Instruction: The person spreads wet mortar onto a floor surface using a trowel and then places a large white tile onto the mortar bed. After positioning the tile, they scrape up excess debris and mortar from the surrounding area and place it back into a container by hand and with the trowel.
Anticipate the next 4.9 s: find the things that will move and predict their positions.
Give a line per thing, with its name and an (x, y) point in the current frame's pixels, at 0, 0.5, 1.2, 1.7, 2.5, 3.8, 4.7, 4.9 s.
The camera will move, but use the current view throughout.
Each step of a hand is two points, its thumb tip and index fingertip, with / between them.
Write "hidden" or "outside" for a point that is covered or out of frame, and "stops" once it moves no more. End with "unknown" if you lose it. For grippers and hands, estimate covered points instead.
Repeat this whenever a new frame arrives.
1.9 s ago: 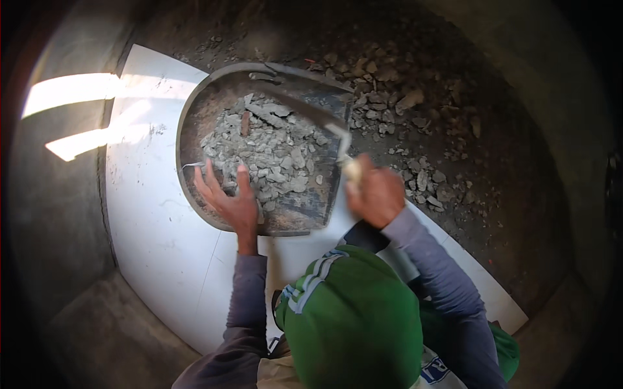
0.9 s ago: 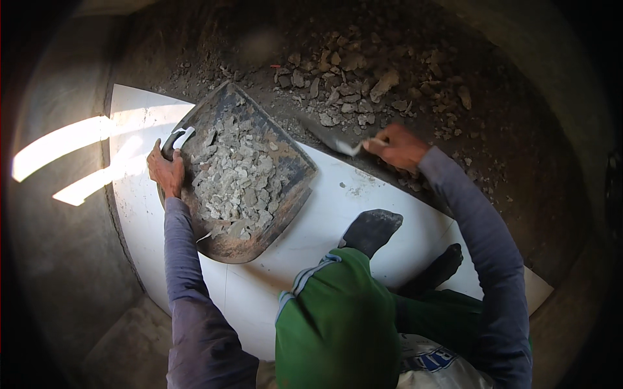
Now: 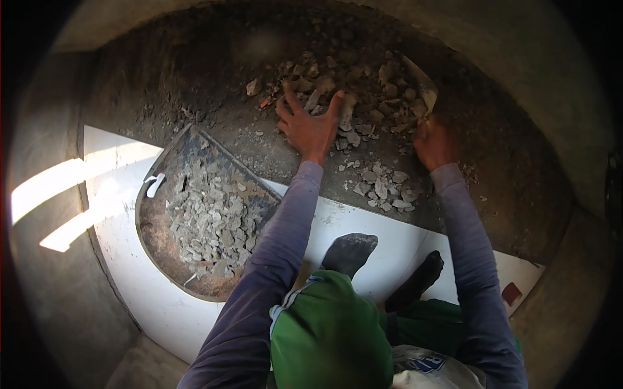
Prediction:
metal trowel with wooden handle: (422, 89) (380, 133) (387, 136) (232, 220) (345, 38) (341, 20) (336, 23) (325, 37)
handful of mortar rubble: (346, 95) (346, 106) (349, 110) (175, 246) hidden hidden hidden hidden
left hand: (340, 95)/(281, 88) (350, 106)/(300, 95) (354, 95)/(327, 76) (192, 215)/(175, 207) (271, 83)/(236, 80) (277, 50)/(259, 42) (266, 32)/(249, 24) (277, 60)/(266, 46)
right hand: (421, 125)/(427, 123) (376, 153)/(383, 150) (386, 155)/(394, 153) (252, 237)/(259, 223) (367, 62)/(379, 62) (370, 40)/(378, 41) (365, 41)/(375, 43) (352, 54)/(365, 58)

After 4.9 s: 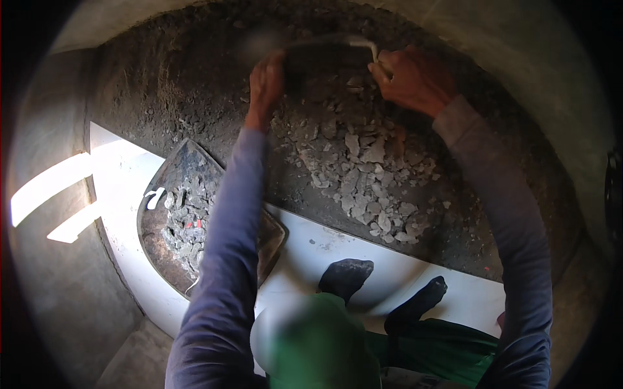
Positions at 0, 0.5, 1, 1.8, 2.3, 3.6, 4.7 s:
metal trowel with wooden handle: (341, 41) (285, 34) (301, 43) (414, 48) (412, 120) (191, 218) (471, 199)
handful of mortar rubble: hidden hidden hidden (362, 123) (362, 116) (202, 231) hidden
left hand: (285, 63)/(274, 45) (258, 91)/(230, 88) (259, 88)/(235, 87) (291, 84)/(279, 73) (372, 132)/(313, 101) (188, 236)/(164, 234) (365, 170)/(316, 142)
right hand: (373, 65)/(387, 70) (309, 45)/(323, 40) (327, 50)/(337, 45) (426, 88)/(437, 92) (404, 149)/(408, 151) (238, 254)/(251, 242) (455, 237)/(455, 242)

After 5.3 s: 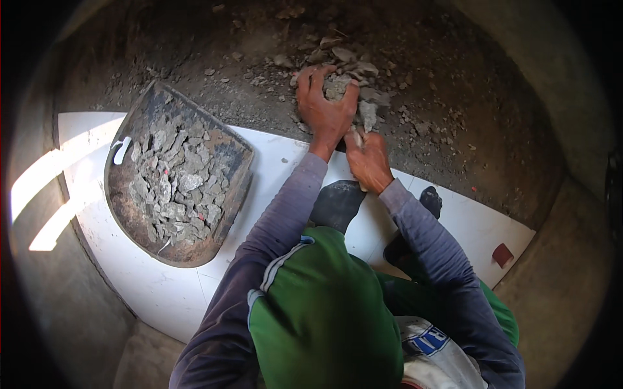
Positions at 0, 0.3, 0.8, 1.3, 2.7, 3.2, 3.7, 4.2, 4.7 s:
metal trowel with wooden handle: (367, 115) (357, 94) (159, 171) (406, 30) (147, 168) (364, 135) (304, 127) (286, 81) (353, 59)
handful of mortar rubble: (343, 80) (333, 55) (162, 190) hidden hidden hidden hidden hidden hidden
left hand: (357, 84)/(336, 70) (334, 50)/(313, 40) (150, 190)/(137, 200) (268, 52)/(220, 48) (154, 184)/(137, 196) (224, 138)/(211, 123) (220, 121)/(201, 101) (247, 161)/(237, 144) (286, 97)/(254, 72)
right hand: (347, 132)/(351, 144) (339, 111)/(346, 119) (196, 193)/(208, 181) (409, 57)/(409, 62) (189, 186)/(201, 172) (398, 154)/(408, 148) (347, 145)/(355, 137) (317, 114)/(325, 110) (377, 108)/(385, 106)

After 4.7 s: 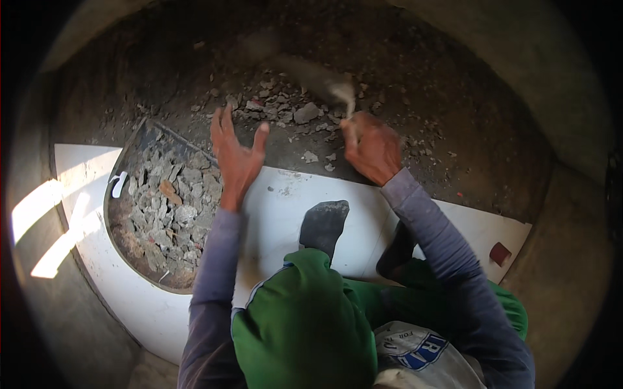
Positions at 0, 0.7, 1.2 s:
metal trowel with wooden handle: (326, 84) (321, 150) (298, 137)
handful of mortar rubble: (292, 107) (291, 92) (184, 141)
left hand: (265, 127)/(234, 105) (331, 97)/(292, 80) (273, 77)/(238, 77)
right hand: (353, 129)/(361, 126) (315, 155)/(322, 153) (290, 156)/(299, 152)

